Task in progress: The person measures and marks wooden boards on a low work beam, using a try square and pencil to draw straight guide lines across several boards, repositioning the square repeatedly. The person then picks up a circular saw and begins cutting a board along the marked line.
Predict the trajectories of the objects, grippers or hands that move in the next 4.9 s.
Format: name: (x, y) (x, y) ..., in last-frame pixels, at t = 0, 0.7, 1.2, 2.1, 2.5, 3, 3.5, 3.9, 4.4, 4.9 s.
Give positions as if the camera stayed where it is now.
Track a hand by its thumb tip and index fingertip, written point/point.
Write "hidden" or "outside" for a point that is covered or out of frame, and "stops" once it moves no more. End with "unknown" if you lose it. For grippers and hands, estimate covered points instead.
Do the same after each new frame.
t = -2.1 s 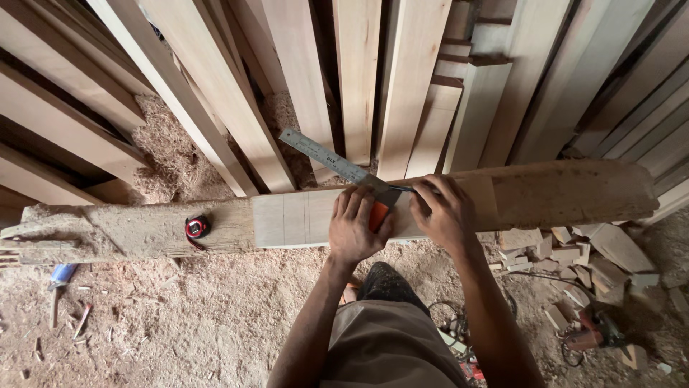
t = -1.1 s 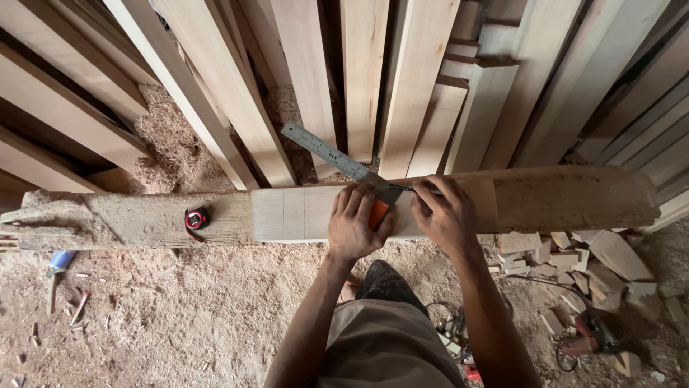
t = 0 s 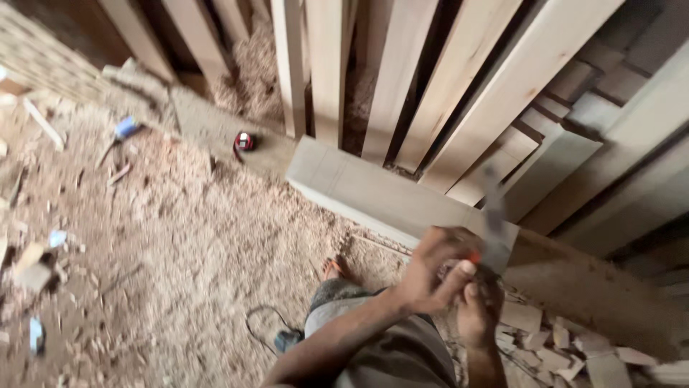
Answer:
steel try square with orange handle: (493, 232) (548, 368) (565, 356) (590, 323) (618, 354) (523, 325) outside outside outside (627, 305)
black pencil: hidden hidden hidden (548, 318) (517, 327) (500, 323) outside outside outside (559, 333)
short pale wooden board: (398, 203) (398, 203) (398, 203) (398, 218) (396, 224) (394, 224) (537, 264) (624, 306) (620, 310) (620, 310)
short pale wooden board: hidden hidden hidden hidden hidden hidden (389, 212) (389, 212) (389, 212) (400, 223)
left hand: (467, 265)/(474, 248) (424, 333)/(421, 325) (445, 327)/(441, 312) (412, 224)/(443, 203) (415, 242)/(446, 208) (378, 240)/(412, 200) (519, 282)/(534, 266) (609, 334)/(636, 302) (544, 344)/(545, 338) (407, 257)/(434, 206)
right hand: (469, 281)/(468, 257) (524, 348)/(532, 353) (534, 334)/(538, 333) (544, 272)/(554, 286) (529, 285)/(537, 306) (518, 291)/(520, 311) outside outside (620, 366)/(638, 379) (545, 303)/(566, 306)

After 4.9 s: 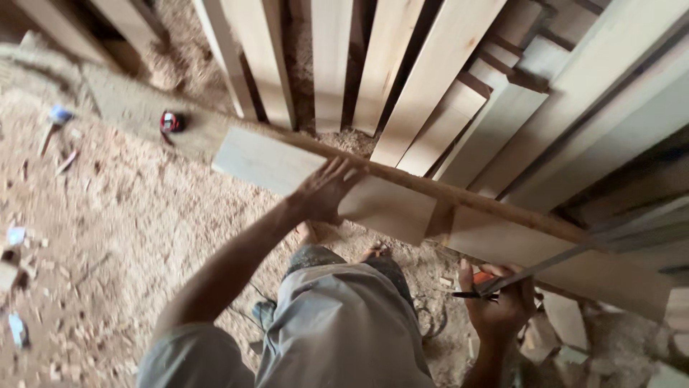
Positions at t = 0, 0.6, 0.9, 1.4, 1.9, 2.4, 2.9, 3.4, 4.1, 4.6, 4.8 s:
steel try square with orange handle: (544, 264) (500, 279) (493, 290) (504, 317) (510, 319) (515, 297) (400, 262) (369, 198) (382, 197) (391, 195) (391, 193)
black pencil: (476, 295) (413, 287) (400, 290) (419, 310) (431, 313) (422, 299) (416, 279) (371, 251) (439, 251) (431, 246) (429, 247)
short pale wooden board: (325, 186) (314, 200) (313, 193) (318, 196) (334, 169) (330, 194) stops
left hand: (339, 222)/(364, 166) (339, 232)/(356, 206) (334, 231)/(353, 197) (341, 210)/(368, 188) (345, 197)/(359, 150) (329, 218)/(361, 169) (332, 223)/(364, 188) (348, 174)/(358, 167) (380, 186)/(385, 159) (388, 183)/(390, 161) (388, 182)/(390, 161)
right hand: (466, 265)/(485, 268) (416, 254)/(432, 262) (407, 262)/(419, 272) (427, 280)/(441, 293) (440, 286)/(455, 299) (425, 271)/(441, 284) (407, 263)/(410, 260) (362, 241)/(364, 234) (435, 241)/(432, 239) (425, 233)/(427, 233) (422, 233)/(425, 233)

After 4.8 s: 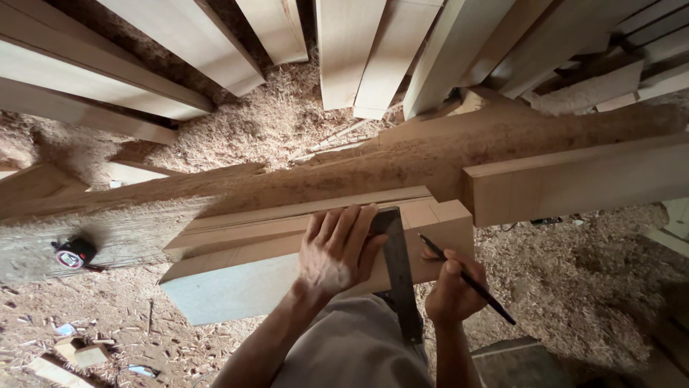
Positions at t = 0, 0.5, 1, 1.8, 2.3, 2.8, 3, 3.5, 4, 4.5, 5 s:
steel try square with orange handle: (397, 259) (399, 263) (399, 266) (403, 261) (405, 261) (407, 263) (416, 263) (433, 255) (434, 255) (437, 262) (415, 244)
black pencil: (467, 279) (452, 315) (482, 266) (458, 280) (447, 305) (485, 252) (536, 271) (535, 294) (481, 262) (539, 308) (615, 369)
left hand: (383, 234)/(370, 205) (386, 237)/(371, 208) (380, 239)/(371, 209) (381, 236)/(373, 205) (381, 238)/(376, 207) (383, 240)/(378, 210) (394, 237)/(388, 209) (411, 231)/(407, 200) (411, 228)/(409, 199) (411, 230)/(411, 199) (386, 227)/(386, 208)
right hand: (451, 263)/(453, 253) (436, 292)/(433, 283) (466, 251)/(464, 231) (443, 260)/(440, 247) (430, 277)/(428, 266) (465, 239)/(455, 227) (518, 248)/(502, 236) (517, 274)/(505, 260) (465, 246)/(464, 233) (457, 255)/(459, 250) (608, 351)/(571, 310)

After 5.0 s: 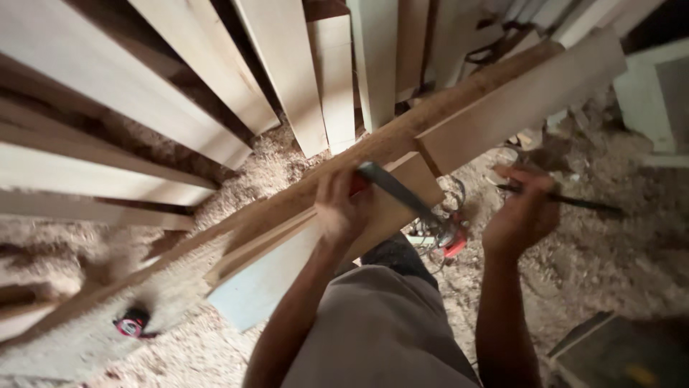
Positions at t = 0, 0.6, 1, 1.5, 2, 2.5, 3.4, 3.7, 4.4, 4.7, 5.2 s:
steel try square with orange handle: (390, 188) (249, 261) (281, 266) (286, 277) (288, 271) (290, 272) (309, 289) (303, 274) (290, 270) (294, 264) (285, 267)
black pencil: (560, 198) (318, 239) (287, 210) (303, 206) (313, 202) (311, 201) (264, 279) (280, 241) (311, 165) (313, 184) (307, 196)
left hand: (364, 186)/(355, 165) (304, 257)/(282, 238) (318, 253)/(312, 240) (304, 221)/(281, 213) (312, 215)/(288, 209) (315, 213)/(288, 208) (311, 198)/(287, 193) (308, 196)/(285, 190) (307, 205)/(281, 197) (308, 208)/(280, 200) (309, 208)/(283, 205)
right hand: (545, 185)/(513, 176) (310, 251)/(300, 230) (291, 212)/(278, 208) (305, 213)/(288, 209) (314, 212)/(291, 204) (313, 211)/(294, 204) (265, 292)/(268, 284) (238, 265)/(236, 258) (307, 182)/(302, 178) (320, 202)/(308, 194) (310, 209)/(290, 197)

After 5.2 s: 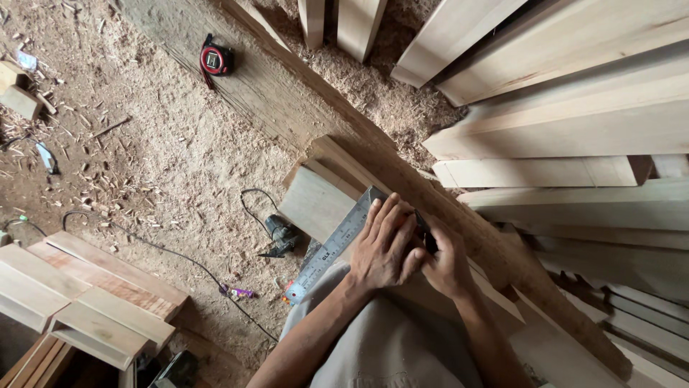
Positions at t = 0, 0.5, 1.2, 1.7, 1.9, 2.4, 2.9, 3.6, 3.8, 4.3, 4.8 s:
steel try square with orange handle: (344, 235) (344, 236) (327, 252) (345, 227) (340, 235) (343, 233) (324, 222) (325, 223) (322, 223) (303, 250) (336, 204)
black pencil: (425, 232) (427, 231) (327, 231) (335, 241) (487, 179) (429, 223) (407, 223) (408, 222) (391, 224) (355, 228) (318, 232)
left hand: (423, 251)/(412, 215) (422, 247)/(414, 212) (428, 230)/(428, 210) (419, 240)/(417, 215) (423, 237)/(421, 211) (417, 247)/(415, 211) (395, 234)/(391, 201) (398, 234)/(393, 202) (400, 228)/(397, 195) (408, 210)/(402, 181) (403, 222)/(398, 194)
right hand: (413, 238)/(416, 210) (415, 241)/(418, 211) (312, 239)/(320, 230) (332, 254)/(339, 247) (454, 183)/(449, 187) (417, 238)/(414, 215) (393, 224)/(393, 202) (401, 230)/(400, 198) (421, 198)/(416, 195) (283, 222)/(294, 213) (297, 243)/(302, 249)

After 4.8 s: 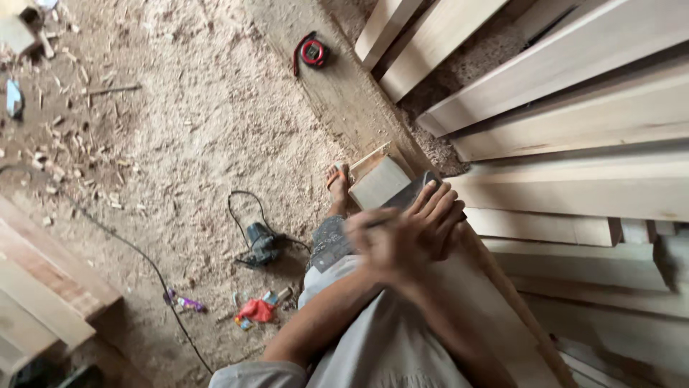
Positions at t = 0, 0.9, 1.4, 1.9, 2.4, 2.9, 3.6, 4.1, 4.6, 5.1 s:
steel try square with orange handle: (396, 203) (504, 367) outside outside outside outside outside (411, 364) (388, 317) (344, 271)
black pencil: (377, 223) (466, 385) outside outside outside outside outside outside (388, 358) (350, 327)
short pale wooden board: (444, 264) (444, 264) (444, 264) (434, 252) (501, 350) outside stops
left hand: (457, 228)/(458, 203) outside (414, 361)/(421, 357) (392, 250)/(459, 232) (477, 364)/(521, 358) outside outside (410, 321)/(405, 365) (380, 258)/(374, 294) (401, 243)/(422, 212)
right hand: (356, 228)/(354, 237) (501, 325)/(497, 338) outside outside outside outside outside outside (394, 353)/(409, 363) (353, 325)/(371, 330)

